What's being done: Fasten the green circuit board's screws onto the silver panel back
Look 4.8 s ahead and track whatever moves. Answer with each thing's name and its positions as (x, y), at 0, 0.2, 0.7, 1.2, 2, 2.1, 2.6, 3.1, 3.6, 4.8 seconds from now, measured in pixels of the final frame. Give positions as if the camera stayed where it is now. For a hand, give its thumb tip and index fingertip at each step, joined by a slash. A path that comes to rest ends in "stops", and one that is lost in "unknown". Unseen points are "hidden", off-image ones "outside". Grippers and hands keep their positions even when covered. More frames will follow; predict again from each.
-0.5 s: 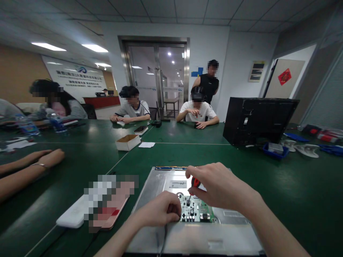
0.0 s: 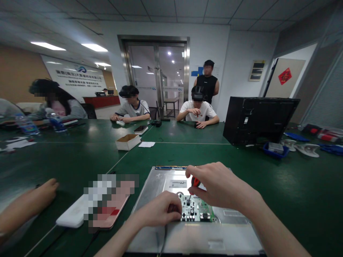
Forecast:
red and black screwdriver: (195, 185) (194, 185) (193, 186) (193, 186) (187, 193) (186, 193) (185, 193) (182, 194) stops
right hand: (192, 189)/(189, 182) (192, 189)/(189, 182) (190, 190)/(189, 184) (190, 191)/(188, 184) (184, 199)/(180, 191) (183, 199)/(179, 192) (182, 199)/(179, 191) (182, 198)/(175, 192) (183, 198)/(176, 192) (183, 201)/(176, 194)

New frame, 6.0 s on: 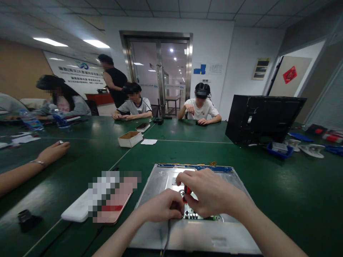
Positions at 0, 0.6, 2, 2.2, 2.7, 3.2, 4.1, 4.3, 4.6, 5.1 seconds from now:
right hand: (190, 197)/(179, 188) (186, 200)/(179, 190) (188, 198)/(180, 188) (191, 196)/(182, 187) (191, 198)/(182, 189) (191, 194)/(185, 187) (182, 198)/(185, 192) (187, 199)/(181, 194) (182, 198)/(183, 191) (183, 197)/(181, 188)

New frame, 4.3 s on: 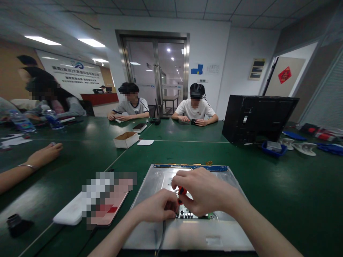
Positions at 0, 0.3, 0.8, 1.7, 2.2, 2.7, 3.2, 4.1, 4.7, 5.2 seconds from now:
right hand: (182, 199)/(176, 194) (177, 198)/(178, 191) (177, 198)/(176, 188) (181, 194)/(180, 188) (179, 196)/(178, 190) (181, 206)/(175, 195) (182, 207)/(177, 195) (178, 198)/(176, 191) (179, 197)/(175, 190) (182, 198)/(176, 190)

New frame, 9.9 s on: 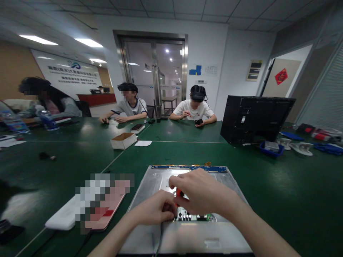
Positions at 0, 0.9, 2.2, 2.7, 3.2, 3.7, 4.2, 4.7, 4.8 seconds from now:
right hand: (177, 199)/(174, 192) (173, 201)/(177, 194) (171, 184)/(178, 188) (171, 195)/(179, 191) (174, 196)/(176, 190) (171, 194)/(177, 193) (168, 195)/(178, 190) (168, 202)/(176, 193) (170, 194)/(177, 191)

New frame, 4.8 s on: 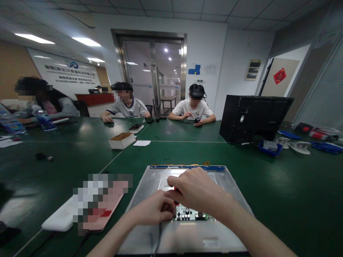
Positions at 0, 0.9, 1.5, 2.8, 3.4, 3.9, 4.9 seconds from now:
right hand: (168, 194)/(176, 191) (171, 204)/(169, 196) (176, 195)/(175, 190) (172, 194)/(178, 189) (173, 194)/(176, 189) (173, 197)/(174, 188) (177, 198)/(174, 189)

